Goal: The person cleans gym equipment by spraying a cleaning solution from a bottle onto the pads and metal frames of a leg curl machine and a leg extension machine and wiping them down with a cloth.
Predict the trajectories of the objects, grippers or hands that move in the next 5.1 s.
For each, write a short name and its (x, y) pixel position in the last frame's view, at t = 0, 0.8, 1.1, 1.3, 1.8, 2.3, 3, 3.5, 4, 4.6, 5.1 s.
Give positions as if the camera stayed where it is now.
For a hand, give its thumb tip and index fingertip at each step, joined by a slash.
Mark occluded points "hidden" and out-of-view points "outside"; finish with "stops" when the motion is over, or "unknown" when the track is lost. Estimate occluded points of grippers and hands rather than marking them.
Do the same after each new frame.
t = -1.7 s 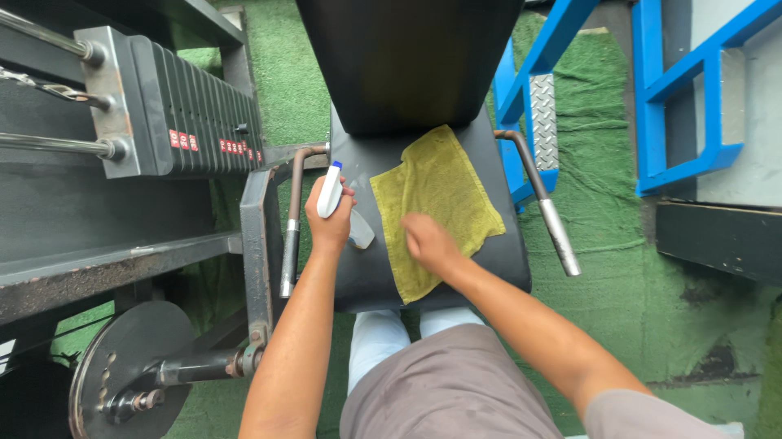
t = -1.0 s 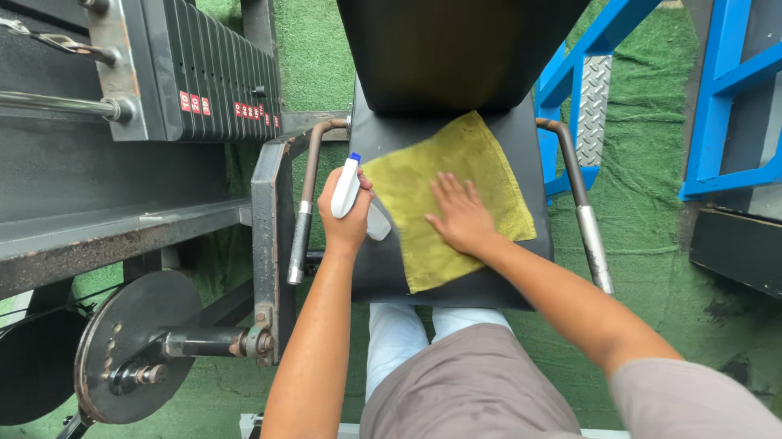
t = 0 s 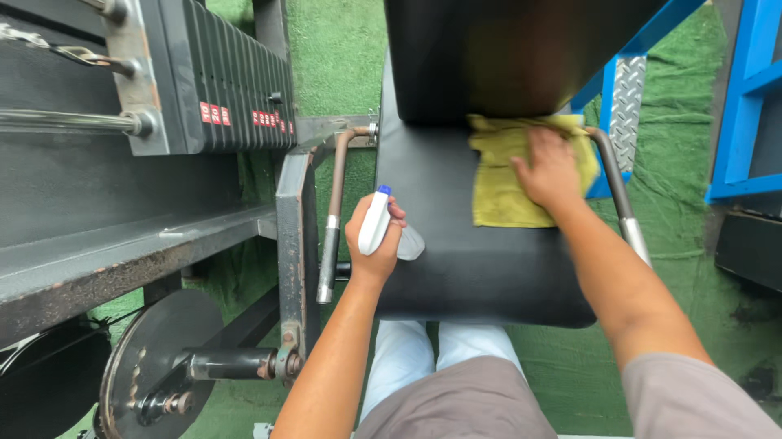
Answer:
white spray bottle with blue nozzle: (384, 228) (357, 307) (347, 350) (326, 405) outside outside (234, 418) (235, 428) (264, 431) (258, 428) outside
yellow-green cloth: (529, 168) (532, 250) (556, 249) (417, 262) (579, 259) (559, 274) (517, 351) (522, 291) (475, 284) (416, 334) (304, 324)
left hand: (396, 220)/(394, 204) (372, 303)/(385, 292) (363, 348)/(373, 334) (339, 395)/(347, 379) outside outside (249, 410)/(246, 394) (242, 418)/(246, 412) (269, 416)/(273, 418) (264, 421)/(271, 410) outside
right hand: (511, 158)/(528, 128) (523, 257)/(547, 232) (521, 248)/(554, 230) (375, 290)/(385, 255) (587, 264)/(594, 257) (577, 292)/(595, 304) (561, 334)/(551, 334) (546, 273)/(538, 273) (513, 271)/(531, 286) (450, 336)/(471, 357) (313, 343)/(308, 328)

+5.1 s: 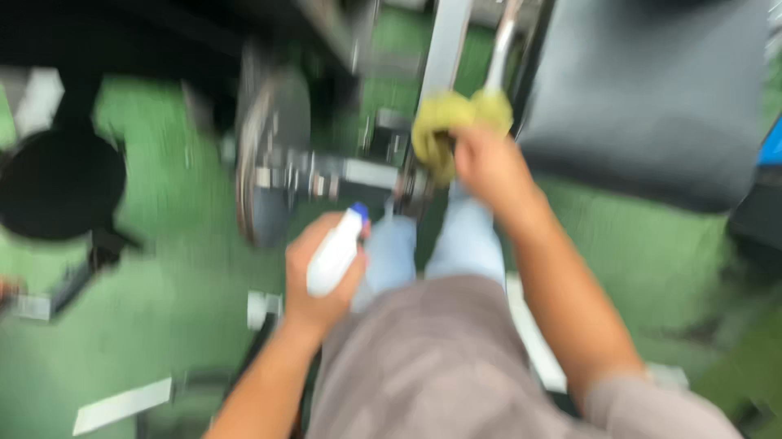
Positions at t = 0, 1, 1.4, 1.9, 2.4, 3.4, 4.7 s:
white spray bottle with blue nozzle: (338, 252) (381, 254) (385, 256) (411, 243) (423, 232) (371, 302) (404, 241)
yellow-green cloth: (452, 126) (449, 37) outside (448, 43) outside (441, 52) (444, 66)
left hand: (359, 248)/(365, 231) (392, 242)/(405, 232) (395, 242)/(405, 233) (423, 231)/(434, 220) (435, 227)/(440, 197) (386, 285)/(381, 257) (413, 248)/(417, 225)
right hand: (462, 148)/(452, 133) (417, 95)/(446, 45) outside (429, 48)/(454, 49) (442, 11)/outside (410, 113)/(453, 75) (434, 118)/(450, 70)

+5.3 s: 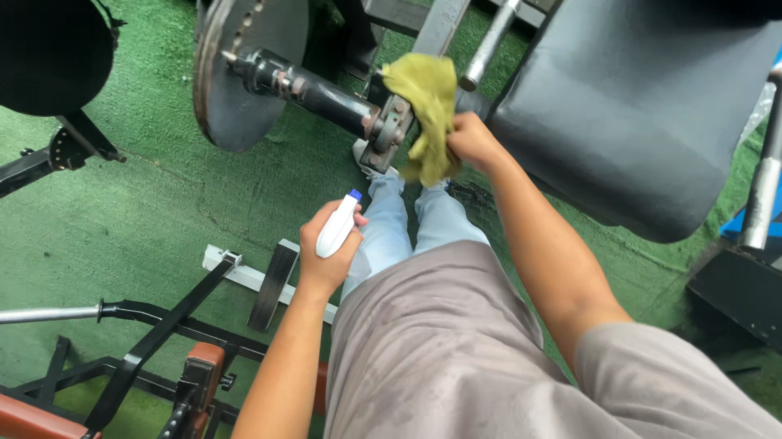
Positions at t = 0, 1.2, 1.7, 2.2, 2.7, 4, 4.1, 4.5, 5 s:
white spray bottle with blue nozzle: (337, 227) (310, 182) (436, 183) (613, 205) (640, 155) (546, 175) (516, 195) (391, 209) (198, 250)
yellow-green cloth: (425, 110) (431, 115) (644, 155) (640, 119) (656, 142) (655, 156) (640, 155) (568, 216) (428, 276)
left hand: (355, 234)/(360, 212) (325, 187)/(341, 164) (453, 192)/(474, 167) (623, 202)/(649, 180) (655, 155)/(679, 131) (558, 179)/(581, 172) (529, 195)/(547, 187) (400, 219)/(419, 198) (215, 253)/(224, 246)
right hand: (446, 140)/(435, 136) (435, 81)/(431, 83) (645, 145)/(664, 149) (610, 137)/(632, 108) (644, 141)/(668, 116) (657, 154)/(656, 136) (664, 151)/(661, 132) (603, 204)/(590, 204) (452, 265)/(444, 267)

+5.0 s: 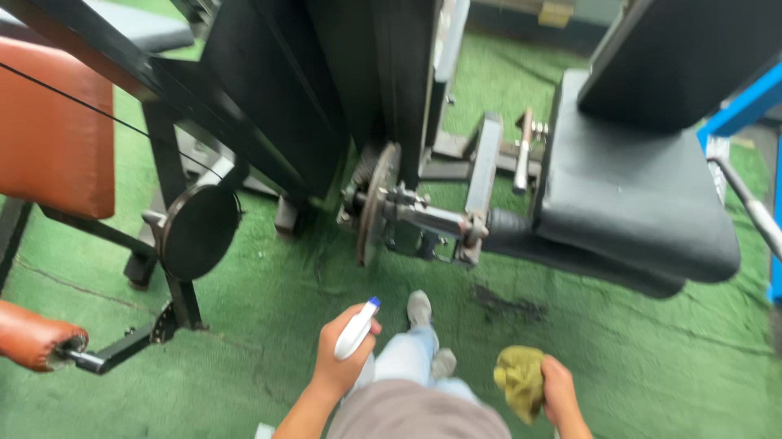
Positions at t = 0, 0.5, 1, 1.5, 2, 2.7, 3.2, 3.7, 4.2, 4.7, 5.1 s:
white spray bottle with blue nozzle: (356, 334) (178, 320) (2, 261) outside outside outside outside outside outside outside outside
yellow-green cloth: (520, 379) (466, 428) (315, 413) (243, 375) (76, 412) (62, 210) (5, 94) (132, 148) (55, 150) (97, 101) (65, 90)
left hand: (368, 335)/(377, 326) (189, 313)/(194, 291) (1, 249)/(11, 244) outside outside outside outside outside outside outside outside
right hand: (539, 361)/(533, 364) (491, 409)/(475, 401) (335, 394)/(325, 396) (255, 350)/(251, 351) (94, 398)/(85, 395) (66, 216)/(78, 196) outside (124, 137)/(140, 126) (57, 175)/(43, 151) (91, 102)/(100, 87) (48, 110)/(58, 92)

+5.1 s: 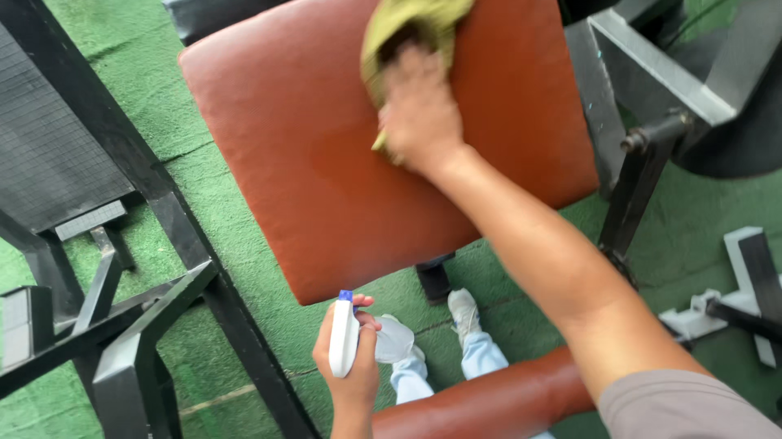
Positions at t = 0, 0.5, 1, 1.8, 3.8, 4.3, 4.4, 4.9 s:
white spray bottle with blue nozzle: (356, 337) (310, 364) (297, 394) (301, 390) (370, 387) (425, 398) (425, 407) outside
yellow-green cloth: (409, 51) (354, 181) (256, 188) hidden hidden (563, 177) (565, 179) (295, 208)
left hand: (365, 323)/(366, 306) (322, 348)/(326, 335) (309, 371)/(310, 354) (315, 381)/(319, 365) (381, 373)/(385, 358) (435, 383)/(441, 372) (436, 393)/(443, 382) (386, 426)/(385, 409)
right hand: (383, 112)/(388, 69) (344, 224)/(343, 188) (265, 222)/(241, 197) unknown

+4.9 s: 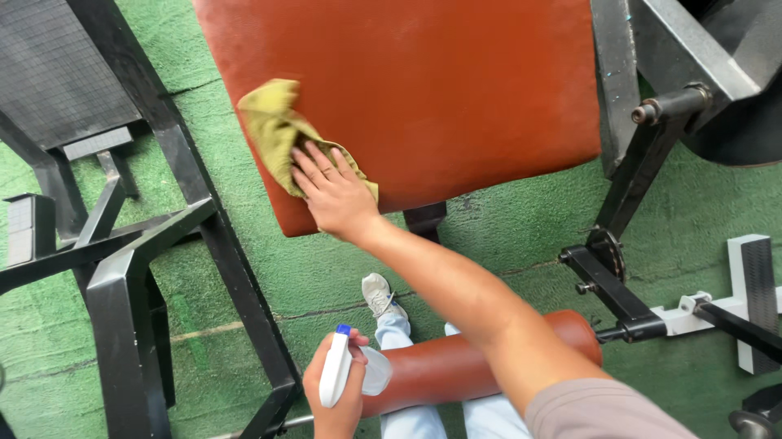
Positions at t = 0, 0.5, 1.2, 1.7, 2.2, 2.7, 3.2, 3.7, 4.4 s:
white spray bottle with blue nozzle: (346, 367) (296, 359) (254, 372) (279, 372) (290, 414) (327, 368) (324, 248) (314, 220) (262, 258)
yellow-green cloth: (291, 137) (550, 81) (413, 141) (335, 175) (471, 139) (462, 67) (467, 93) (473, 99) outside
left hand: (357, 350)/(358, 336) (309, 345)/(314, 329) (265, 367)/(269, 351) (289, 368)/(296, 353) (298, 395)/(297, 378) (339, 357)/(337, 332) (337, 237)/(341, 219) (331, 215)/(338, 203) (278, 248)/(282, 234)
right hand: (309, 193)/(302, 169) (513, 104)/(555, 75) unknown

